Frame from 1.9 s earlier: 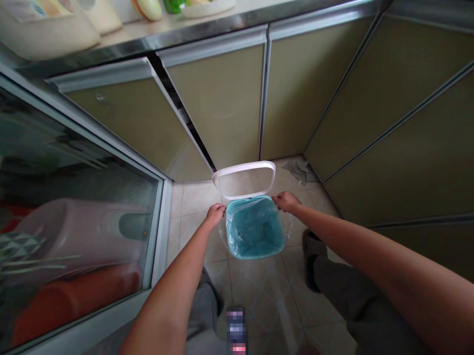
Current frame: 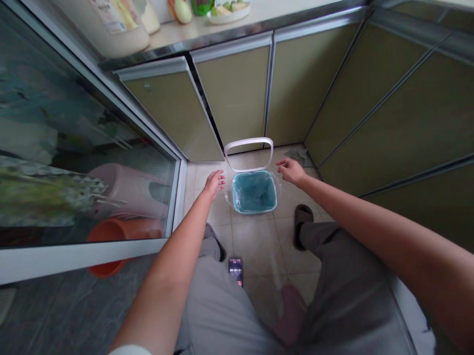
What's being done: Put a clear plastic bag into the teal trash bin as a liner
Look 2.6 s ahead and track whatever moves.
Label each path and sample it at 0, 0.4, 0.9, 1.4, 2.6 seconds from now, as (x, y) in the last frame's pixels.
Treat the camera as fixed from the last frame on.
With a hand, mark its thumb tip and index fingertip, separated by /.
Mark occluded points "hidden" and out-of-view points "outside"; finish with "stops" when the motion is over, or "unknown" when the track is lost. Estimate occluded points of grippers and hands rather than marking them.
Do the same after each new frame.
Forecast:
white hinged rim of the teal trash bin: (249, 155) (249, 155) (251, 172) (254, 191) (255, 192)
left hand: (221, 170)/(223, 171) (216, 151)/(220, 153) (224, 167)/(227, 172) (239, 214)/(238, 207) (240, 213)/(233, 199)
right hand: (280, 170)/(276, 165) (277, 156)/(280, 148) (277, 151)/(273, 162) (280, 205)/(276, 198) (256, 207)/(252, 196)

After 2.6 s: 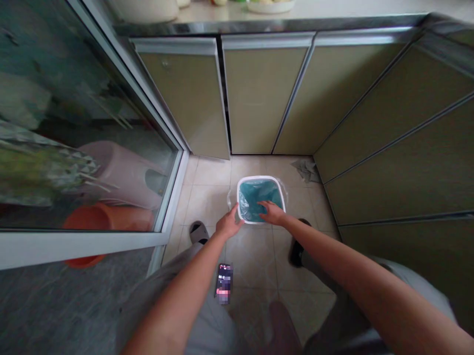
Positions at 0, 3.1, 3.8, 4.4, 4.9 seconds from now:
left hand: (243, 221)/(237, 204) (244, 218)/(240, 202) (241, 216)/(240, 204) (258, 217)/(254, 189) (264, 154)/(226, 83)

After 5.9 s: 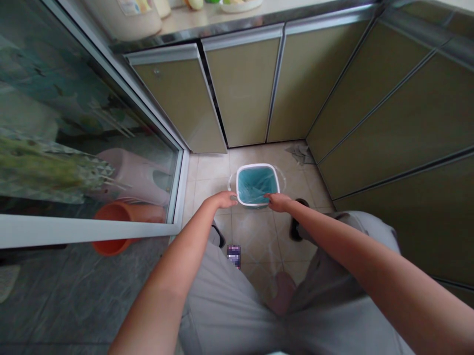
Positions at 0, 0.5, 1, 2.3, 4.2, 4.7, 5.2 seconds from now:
clear plastic bag: (257, 185) (257, 185) (257, 185) (257, 186) (290, 261) (267, 236) (264, 223)
white hinged rim of the teal trash bin: (258, 184) (258, 179) (251, 151) (254, 148) stops
left hand: (237, 204)/(238, 197) (235, 201)/(235, 195) (237, 207)/(237, 199) (234, 183)/(228, 181) (224, 234)/(219, 221) (232, 212)/(235, 211) (228, 200)/(231, 194)
right hand: (270, 205)/(264, 197) (273, 195)/(266, 186) (270, 150)/(264, 135) (284, 176)/(282, 179) (355, 234)/(363, 243) unknown

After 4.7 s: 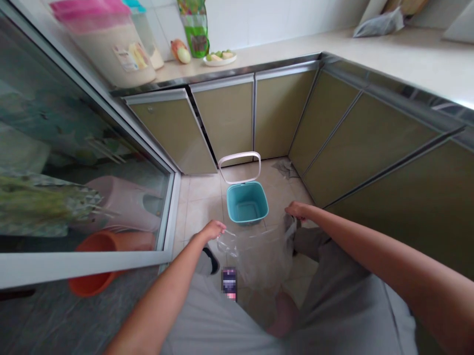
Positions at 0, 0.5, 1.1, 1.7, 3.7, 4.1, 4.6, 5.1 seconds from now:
clear plastic bag: (259, 252) (257, 241) (252, 238) (253, 242) stops
white hinged rim of the teal trash bin: (240, 168) (240, 168) (240, 168) (246, 198) stops
left hand: (223, 230)/(226, 229) (219, 219)/(222, 212) (219, 216)/(222, 209) (223, 212)/(223, 207) (146, 151)/(187, 183) (206, 135)/(215, 160) (218, 208)/(213, 208) (226, 215)/(222, 218)

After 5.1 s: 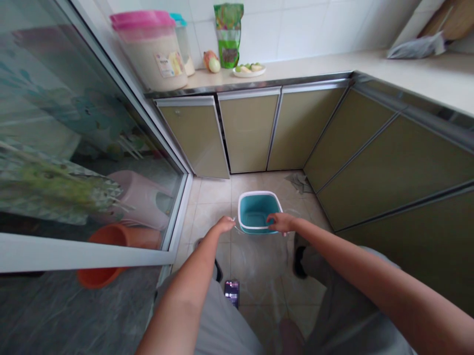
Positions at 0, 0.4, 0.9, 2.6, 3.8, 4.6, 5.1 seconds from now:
clear plastic bag: (262, 256) (263, 258) (262, 257) (266, 261) (281, 312) (275, 237) (271, 205)
white hinged rim of the teal trash bin: (260, 210) (255, 192) (254, 176) stops
left hand: (238, 224)/(233, 227) (239, 224)/(235, 226) (243, 228)/(242, 229) (240, 227)/(240, 232) (261, 328)/(239, 319) (212, 215)/(218, 192) (223, 215)/(217, 188)
right hand: (270, 230)/(267, 224) (267, 193)/(266, 191) (266, 175)/(263, 161) (296, 256)/(297, 260) (337, 330)/(356, 332) (346, 206)/(335, 204) (328, 186)/(321, 178)

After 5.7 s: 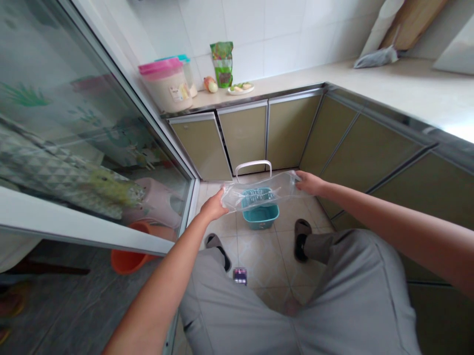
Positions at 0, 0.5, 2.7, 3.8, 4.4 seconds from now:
clear plastic bag: (260, 193) (261, 196) (257, 199) (260, 203) (260, 203)
left hand: (228, 212)/(226, 187) (237, 198)/(232, 187) (242, 190)/(240, 188) (243, 213)/(244, 214) (242, 214)/(243, 214)
right hand: (296, 187)/(291, 181) (297, 184)/(297, 176) (259, 205)/(256, 206) (281, 213)/(279, 214) (281, 215)/(279, 214)

